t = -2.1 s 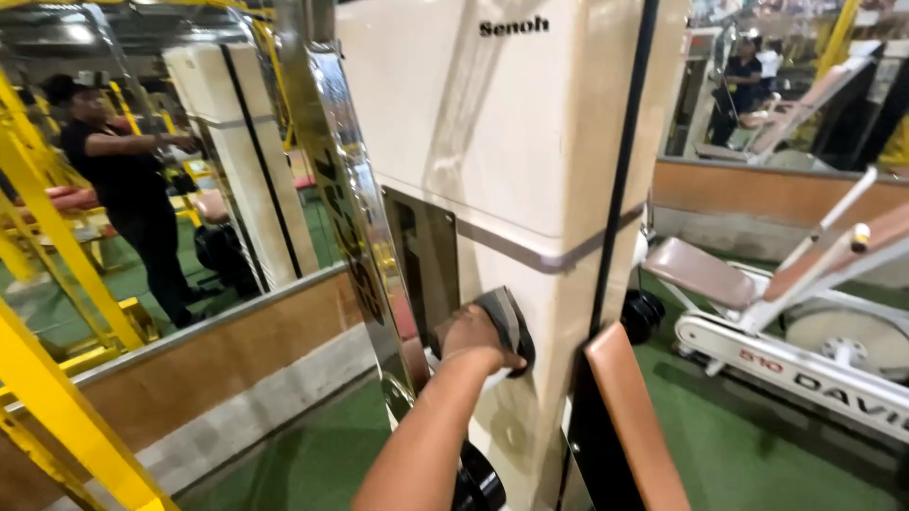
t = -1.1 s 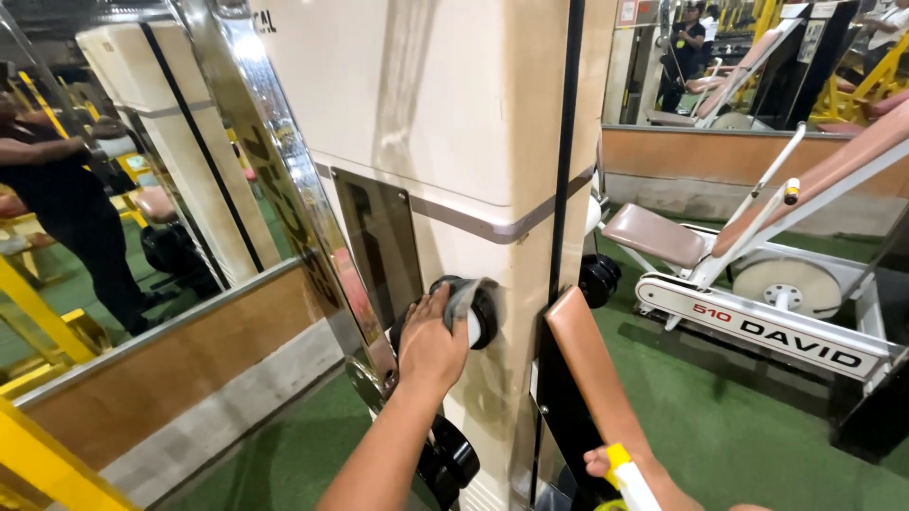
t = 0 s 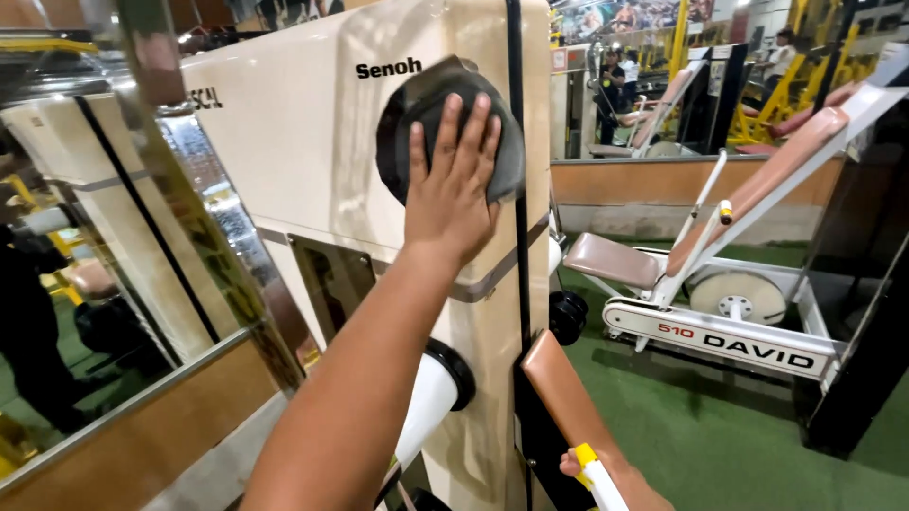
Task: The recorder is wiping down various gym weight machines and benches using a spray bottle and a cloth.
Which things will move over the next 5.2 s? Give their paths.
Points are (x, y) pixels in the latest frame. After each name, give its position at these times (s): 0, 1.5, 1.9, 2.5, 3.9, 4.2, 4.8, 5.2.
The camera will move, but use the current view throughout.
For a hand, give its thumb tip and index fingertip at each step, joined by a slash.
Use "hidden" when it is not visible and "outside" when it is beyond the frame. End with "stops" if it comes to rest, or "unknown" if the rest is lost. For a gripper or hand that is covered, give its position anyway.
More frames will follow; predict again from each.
gray round cleaning cloth: (449, 136) (477, 195) (500, 298) (488, 139) (381, 241) (435, 283) (504, 374) (492, 471)
yellow spray bottle with white trigger head: (598, 483) (549, 327) (554, 332) (553, 337) (548, 341) (550, 339) (563, 343) (607, 486)
left hand: (502, 190)/(489, 119) (519, 251)/(518, 206) (500, 348)/(514, 306) (526, 194)/(517, 146) (414, 248)/(369, 246) (485, 309)/(442, 273) (508, 420)/(510, 384) (512, 509)/(518, 476)
right hand: (590, 466)/(571, 459) (546, 305)/(546, 289) (552, 309)/(545, 301) (551, 319)/(544, 293) (548, 322)/(541, 298) (551, 321)/(543, 294) (569, 329)/(565, 303) (598, 467)/(598, 421)

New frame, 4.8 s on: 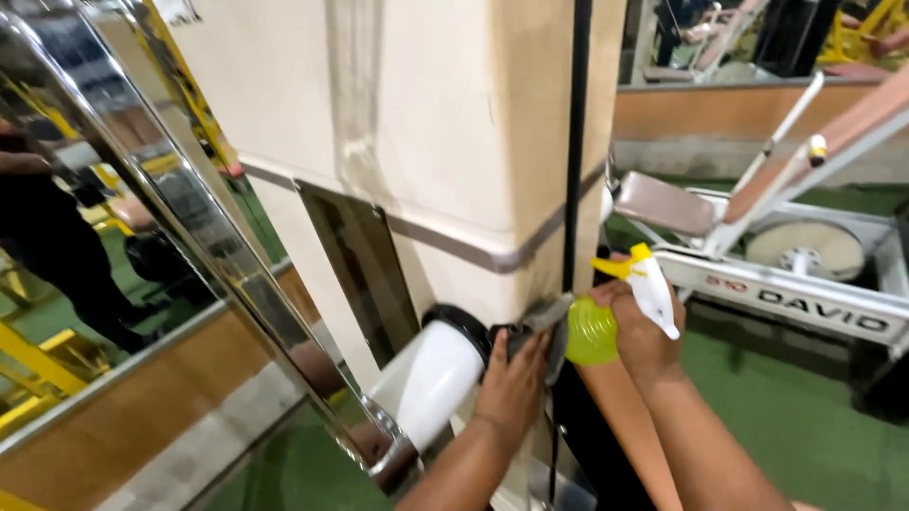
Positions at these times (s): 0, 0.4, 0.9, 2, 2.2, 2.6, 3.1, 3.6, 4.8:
gray round cleaning cloth: (537, 332) (518, 423) outside (541, 378) (534, 415) (546, 362) (523, 412) outside (549, 467)
yellow spray bottle with white trigger head: (611, 309) (647, 468) outside outside outside outside outside outside outside
left hand: (539, 381)/(543, 344) (537, 461)/(545, 429) outside (531, 424)/(538, 387) (526, 454)/(537, 418) (528, 407)/(543, 369) (526, 451)/(533, 427) outside (554, 441)/(583, 468)
right hand: (620, 294)/(617, 263) (639, 447)/(644, 398) outside/(584, 482) outside/(599, 484) outside/(603, 499) outside/(604, 497) outside outside outside

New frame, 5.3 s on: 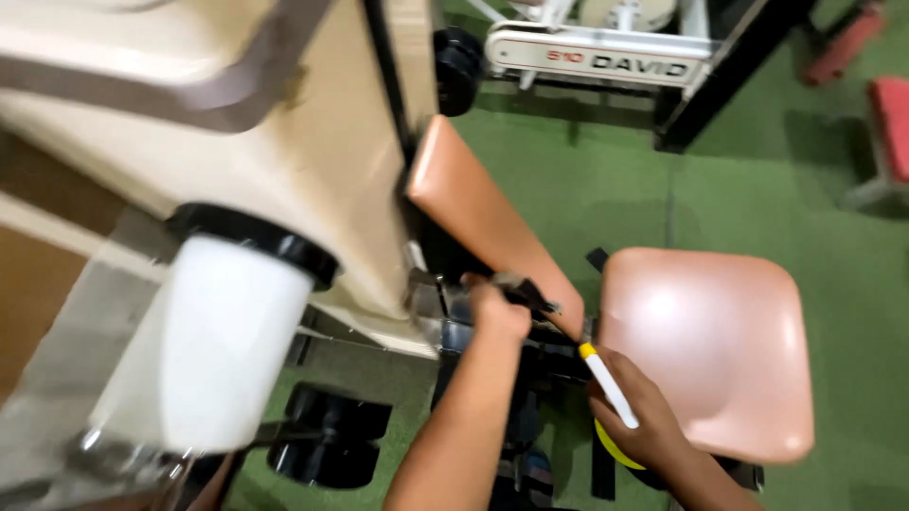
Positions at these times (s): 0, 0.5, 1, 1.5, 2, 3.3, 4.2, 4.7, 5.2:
gray round cleaning cloth: (504, 295) (490, 274) (516, 315) (498, 312) (469, 309) (457, 240) (535, 286) (568, 311) (573, 323)
yellow spray bottle with white trigger head: (614, 406) (614, 397) (616, 382) (598, 396) (567, 379) (629, 397) (676, 412) (690, 364) (682, 366)
left hand: (469, 269)/(498, 261) (430, 246)/(459, 242) (475, 288)/(485, 274) (452, 287)/(465, 265) (417, 292)/(436, 276) (541, 260)/(522, 267) (552, 311)/(553, 273) (579, 338)/(583, 318) (585, 347)/(585, 337)
right hand: (597, 404)/(593, 353) (598, 394)/(595, 344) (604, 391)/(590, 341) (589, 408)/(579, 351) (554, 395)/(537, 334) (610, 398)/(605, 342) (663, 410)/(659, 369) (669, 362)/(676, 342) (667, 365)/(673, 357)

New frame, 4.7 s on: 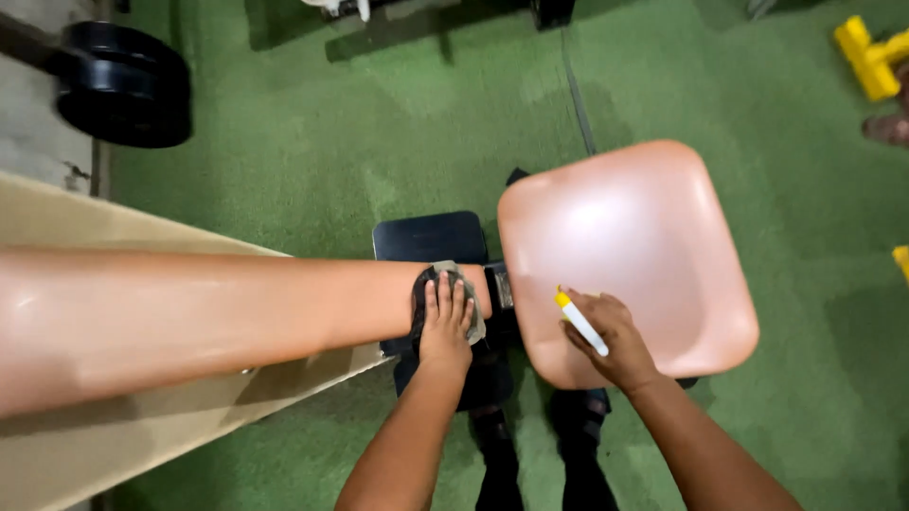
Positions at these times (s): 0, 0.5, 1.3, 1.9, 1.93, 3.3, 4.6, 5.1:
gray round cleaning cloth: (447, 301) (473, 298) (394, 276) (473, 316) (481, 310) (563, 346) (615, 200) (666, 216)
yellow spray bottle with white trigger head: (584, 325) (586, 319) (590, 317) (645, 371) (653, 379) (736, 422) (751, 317) (743, 290)
left hand: (468, 329)/(469, 300) (493, 322)/(494, 305) (438, 302)/(421, 266) (477, 335)/(474, 308) (482, 333)/(476, 305) (602, 354)/(576, 332) (653, 208)/(646, 193) (707, 251)/(707, 230)
right hand: (561, 330)/(562, 304) (569, 324)/(574, 310) (569, 319)/(573, 313) (637, 360)/(654, 325) (641, 366)/(658, 332) (725, 418)/(720, 377) (732, 314)/(736, 280) (735, 289)/(737, 269)

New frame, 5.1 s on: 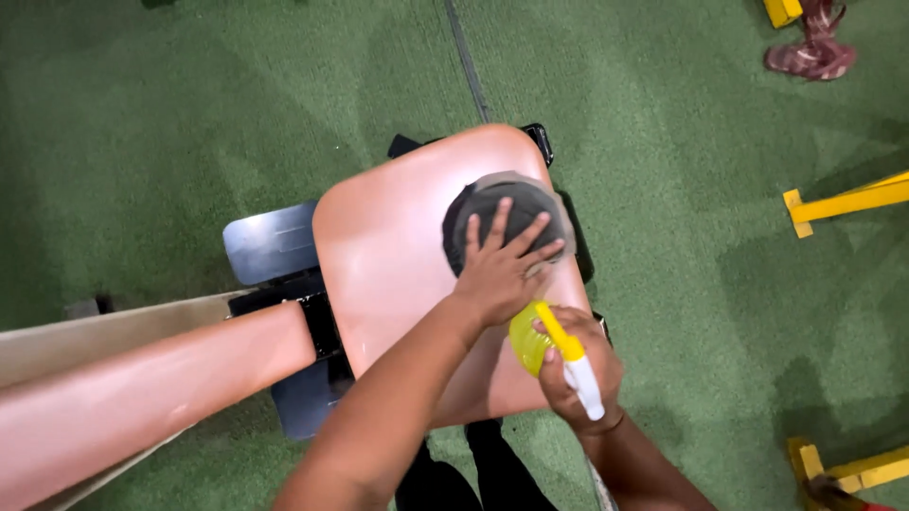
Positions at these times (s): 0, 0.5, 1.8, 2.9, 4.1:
gray round cleaning cloth: (506, 227) (458, 155) (352, 354) (412, 450) (487, 496)
yellow spray bottle with white trigger head: (554, 352) (561, 350) (560, 339) (579, 476) outside
left hand: (548, 272)/(554, 240) (494, 154)/(489, 134) (402, 370)/(376, 342) (381, 420)/(407, 410) outside
right hand: (547, 349)/(549, 324) (554, 351)/(549, 327) (567, 339)/(566, 304) (571, 470)/(572, 444) outside

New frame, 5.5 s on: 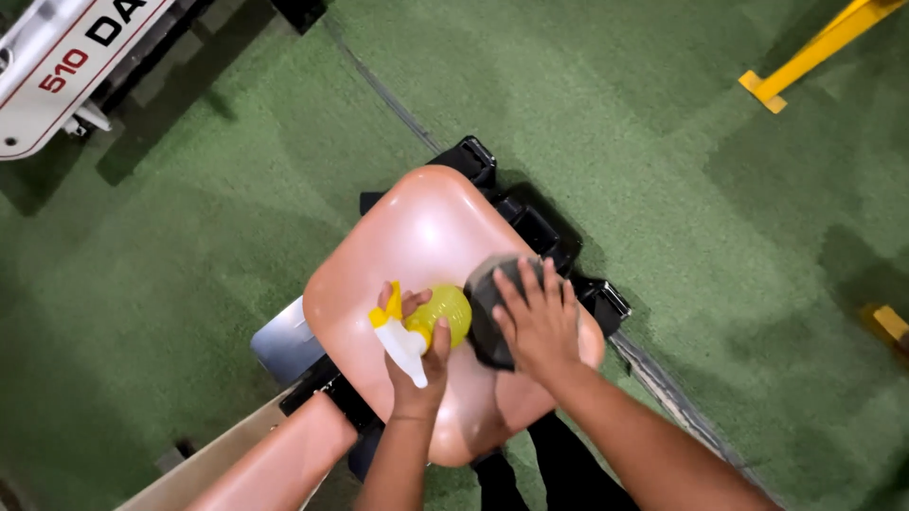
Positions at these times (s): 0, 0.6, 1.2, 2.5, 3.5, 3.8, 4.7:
gray round cleaning cloth: (508, 309) (468, 230) (545, 308) (524, 357) (423, 241) (397, 207) (446, 219)
yellow spray bottle with white trigger head: (423, 326) (430, 331) (426, 329) (432, 426) (379, 372) (383, 372) (394, 367)
left hand: (448, 321)/(391, 286) (455, 325)/(393, 297) (453, 324)/(392, 296) (436, 447)/(416, 393) (399, 366)/(348, 337) (402, 365)/(358, 345) (411, 357)/(365, 338)
right hand: (495, 309)/(495, 271) (468, 222)/(480, 188) (539, 302)/(556, 267) (498, 375)/(503, 333) (411, 271)/(398, 232) (365, 226)/(368, 194) (436, 242)/(441, 196)

